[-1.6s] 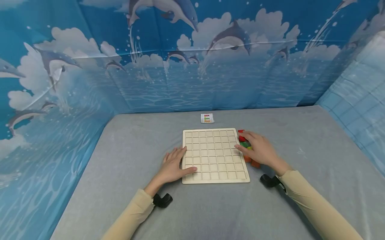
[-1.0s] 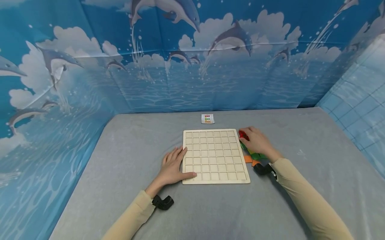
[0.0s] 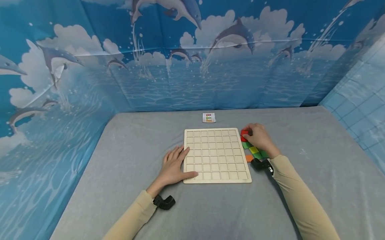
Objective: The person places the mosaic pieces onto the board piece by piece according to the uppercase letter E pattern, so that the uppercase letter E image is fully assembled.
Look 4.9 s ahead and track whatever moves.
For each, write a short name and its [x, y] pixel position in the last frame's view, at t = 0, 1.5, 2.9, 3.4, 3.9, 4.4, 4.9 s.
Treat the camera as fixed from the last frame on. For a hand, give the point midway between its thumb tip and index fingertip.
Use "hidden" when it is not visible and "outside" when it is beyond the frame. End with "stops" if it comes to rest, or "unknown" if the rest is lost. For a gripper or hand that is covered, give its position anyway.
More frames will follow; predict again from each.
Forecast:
red square tile: [245, 132] [217, 134] [205, 140] stops
right hand: [249, 133] [224, 134] [212, 140] [214, 140] [231, 135] [245, 138] [249, 140]

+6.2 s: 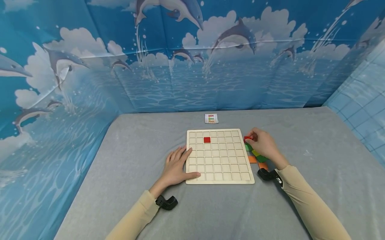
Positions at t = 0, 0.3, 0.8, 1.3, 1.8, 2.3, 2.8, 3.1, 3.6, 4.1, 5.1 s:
red square tile: [248, 137] [241, 137] [229, 138] [218, 140] [214, 140] stops
right hand: [253, 140] [248, 139] [237, 139] [226, 140] [222, 138] [224, 137] [225, 137] [227, 138] [245, 135] [256, 137] [260, 140]

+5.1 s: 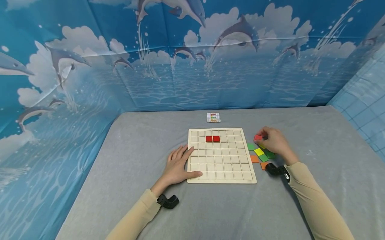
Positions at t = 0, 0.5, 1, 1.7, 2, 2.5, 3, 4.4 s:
red square tile: [258, 138] [256, 137] [248, 135] [228, 138] [224, 139] stops
right hand: [262, 139] [261, 137] [253, 137] [233, 138] [231, 138] [232, 137] [232, 139] [267, 144]

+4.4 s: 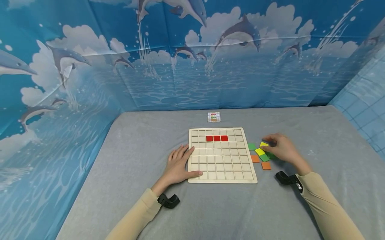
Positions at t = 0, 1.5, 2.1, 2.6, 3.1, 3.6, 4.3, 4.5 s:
yellow square tile: [264, 145] [258, 140] [230, 143] [214, 145] [210, 145] stops
right hand: [268, 144] [264, 142] [238, 144] [221, 144] [217, 145] [217, 144] [218, 145] [219, 147]

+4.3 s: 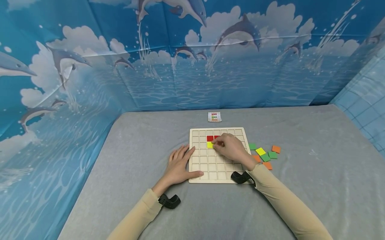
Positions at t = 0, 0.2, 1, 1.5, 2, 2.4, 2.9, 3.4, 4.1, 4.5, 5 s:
green square tile: [253, 146] [253, 146] [253, 146] [253, 146] [253, 143] [253, 142] [254, 143] [251, 140] [225, 148] [213, 150] [210, 150]
right hand: [219, 145] [220, 147] [250, 146] [257, 147] [256, 145] [258, 144] [258, 144] [255, 142] [232, 148] [220, 151] [217, 150]

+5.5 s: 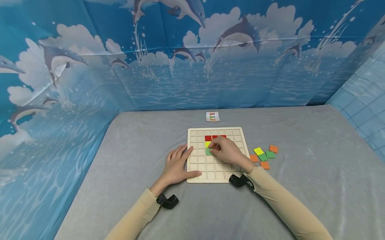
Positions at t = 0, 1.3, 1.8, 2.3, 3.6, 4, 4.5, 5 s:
green square tile: [263, 157] hidden hidden [264, 156] [265, 157] [262, 154] [237, 150] [220, 151]
right hand: [215, 151] [243, 156] [263, 155] [267, 156] [271, 158] [267, 156] [244, 150] [227, 151]

